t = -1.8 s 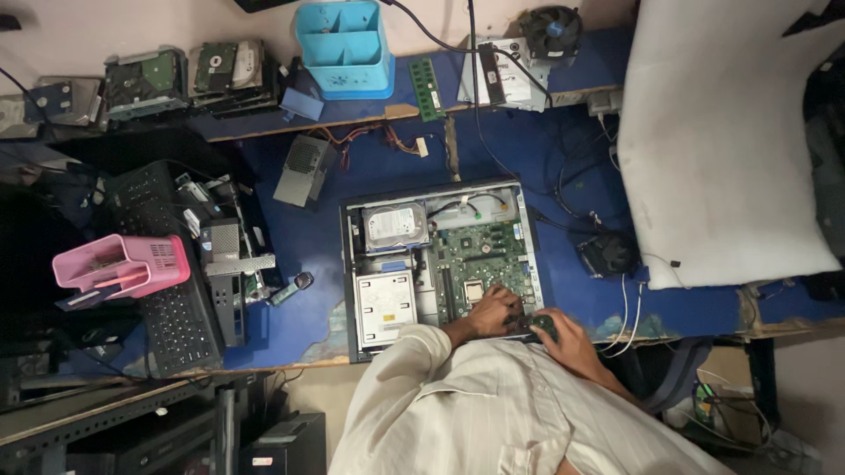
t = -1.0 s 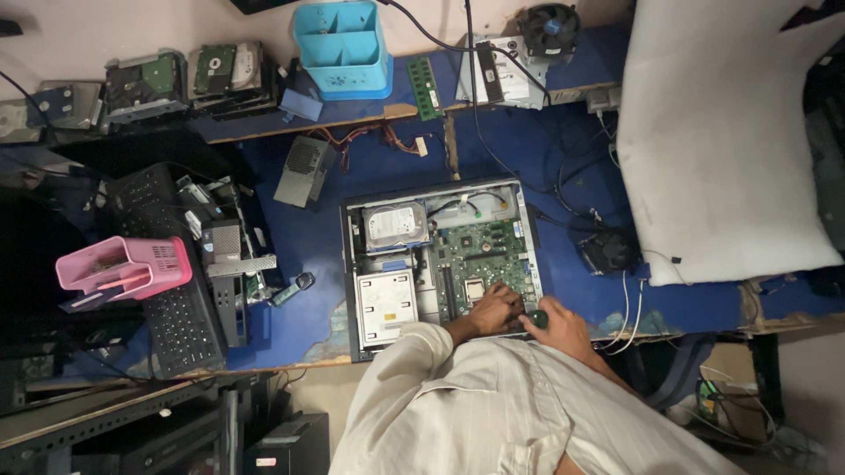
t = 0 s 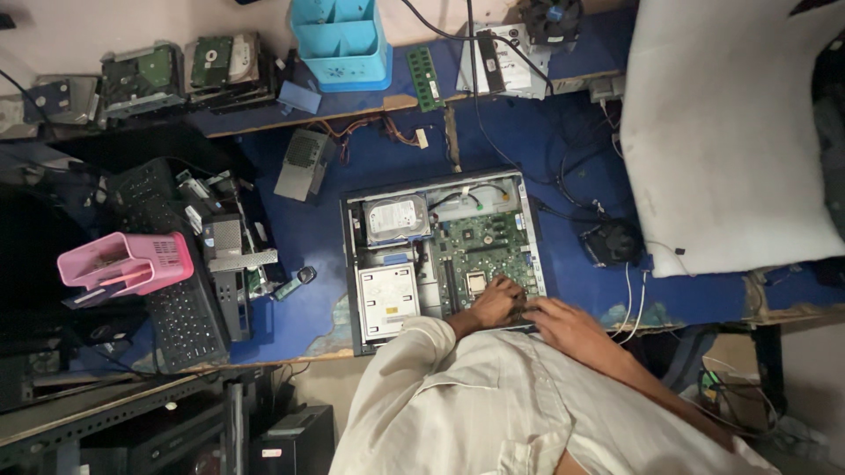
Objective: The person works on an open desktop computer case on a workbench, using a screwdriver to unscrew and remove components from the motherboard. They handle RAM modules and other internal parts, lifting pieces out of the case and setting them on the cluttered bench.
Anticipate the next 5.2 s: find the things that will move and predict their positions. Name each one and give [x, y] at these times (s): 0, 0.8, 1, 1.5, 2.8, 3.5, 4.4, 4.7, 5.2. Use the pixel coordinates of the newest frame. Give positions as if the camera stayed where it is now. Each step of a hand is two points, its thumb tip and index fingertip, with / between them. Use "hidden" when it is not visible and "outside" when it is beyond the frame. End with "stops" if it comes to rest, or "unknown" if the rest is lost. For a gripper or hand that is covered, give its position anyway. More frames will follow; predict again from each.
green-handled screwdriver: [527, 310] [535, 309] [531, 308] [530, 306] [529, 312] [528, 305] [531, 307] [531, 298] [544, 301]
left hand: [524, 318]/[529, 306] [517, 319]/[527, 305] [520, 316]/[527, 302] [520, 318]/[527, 304] [522, 314]/[527, 302] [516, 317]/[526, 302] [519, 313]/[529, 301] [523, 313]/[531, 302] [546, 312]/[547, 299]
right hand: [538, 332]/[527, 316] [536, 316]/[541, 302] [539, 325]/[530, 303] [544, 327]/[523, 312] [539, 331]/[528, 320] [543, 331]/[529, 310] [551, 323]/[548, 317] [549, 314]/[555, 315] [558, 313]/[560, 316]

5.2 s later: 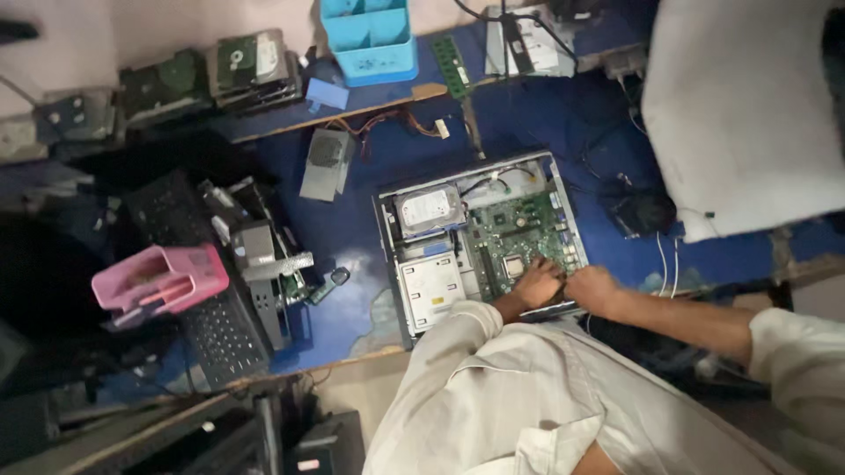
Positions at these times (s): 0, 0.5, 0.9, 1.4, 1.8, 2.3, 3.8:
green-handled screwdriver: [564, 282] [577, 288] [587, 287] [576, 284] [580, 284] [682, 247] [526, 237]
left hand: [568, 292]/[567, 280] [574, 294]/[576, 285] [577, 294]/[577, 286] [575, 296]/[577, 287] [572, 291]/[576, 279] [556, 288]/[563, 282] [533, 276]/[525, 243]
right hand: [579, 293]/[581, 295] [589, 295]/[594, 296] [600, 300]/[602, 297] [583, 299]/[588, 296] [586, 290]/[592, 290] [661, 263]/[658, 258] [524, 260]/[531, 231]

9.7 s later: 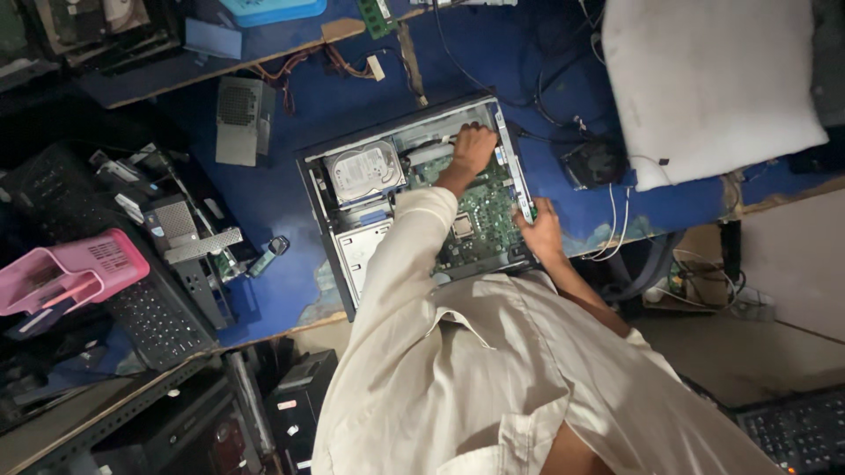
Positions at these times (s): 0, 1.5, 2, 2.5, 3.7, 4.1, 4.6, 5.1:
left hand: [491, 135]/[490, 139] [490, 142]/[495, 131] [493, 131]/[490, 136] [492, 140]/[494, 134] [460, 134]/[461, 133] [457, 131]/[459, 129] [460, 133]/[461, 131] [468, 140]/[468, 141]

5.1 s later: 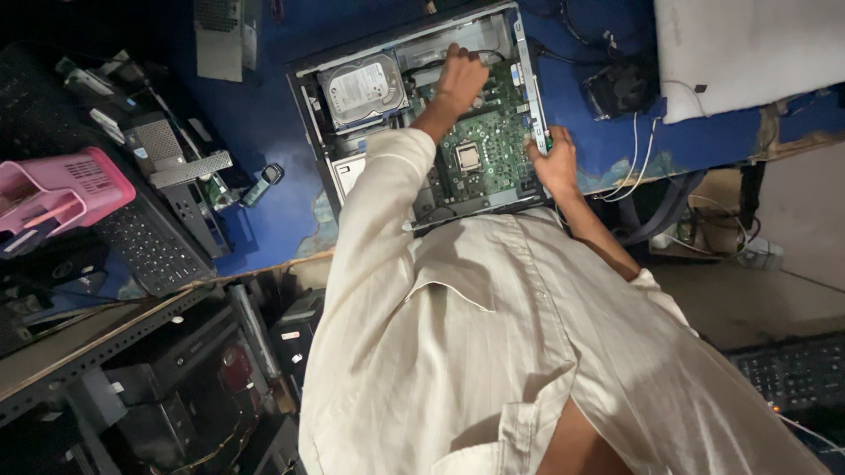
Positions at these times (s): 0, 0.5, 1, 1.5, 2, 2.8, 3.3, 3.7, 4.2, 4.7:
green-handled screwdriver: [548, 136] [544, 137] [544, 140] [544, 138] [544, 137] [542, 132] [537, 89] [343, 146] [354, 170] [355, 180]
left hand: [479, 64]/[480, 65] [479, 64]/[478, 70] [477, 81]/[476, 74] [477, 76]/[476, 75] [475, 74]/[477, 75] [485, 60]/[483, 63] [488, 114]/[479, 85] [364, 152]/[351, 138] [370, 175]/[358, 162] [370, 185]/[358, 170]
right hand: [529, 140]/[542, 130] [528, 142]/[542, 133] [528, 145]/[541, 135] [526, 144]/[541, 136] [528, 142]/[540, 135] [524, 137]/[540, 126] [520, 110]/[534, 87] [465, 116]/[464, 111] [426, 73]/[421, 65] [426, 78]/[418, 71]

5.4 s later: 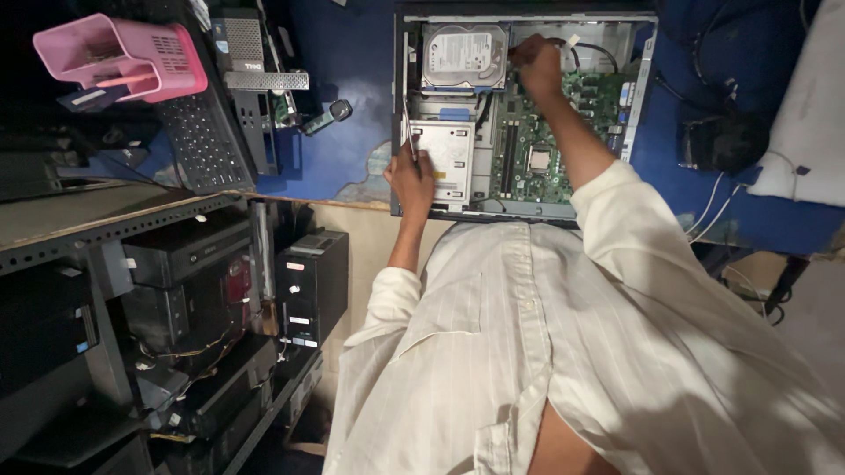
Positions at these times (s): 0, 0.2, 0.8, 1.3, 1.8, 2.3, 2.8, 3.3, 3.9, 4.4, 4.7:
green-handled screwdriver: [411, 140] [410, 140] [409, 140] [404, 137] [410, 148] [500, 120] [489, 128] [490, 129] [490, 130] [501, 141] [492, 137]
left hand: [423, 150]/[416, 131] [422, 149]/[415, 129] [421, 149]/[415, 130] [418, 146]/[411, 127] [426, 156]/[419, 139] [516, 105]/[511, 105] [503, 110]/[500, 98] [503, 114]/[501, 104] [506, 112]/[509, 107] [508, 142]/[499, 102] [506, 129]/[510, 108]

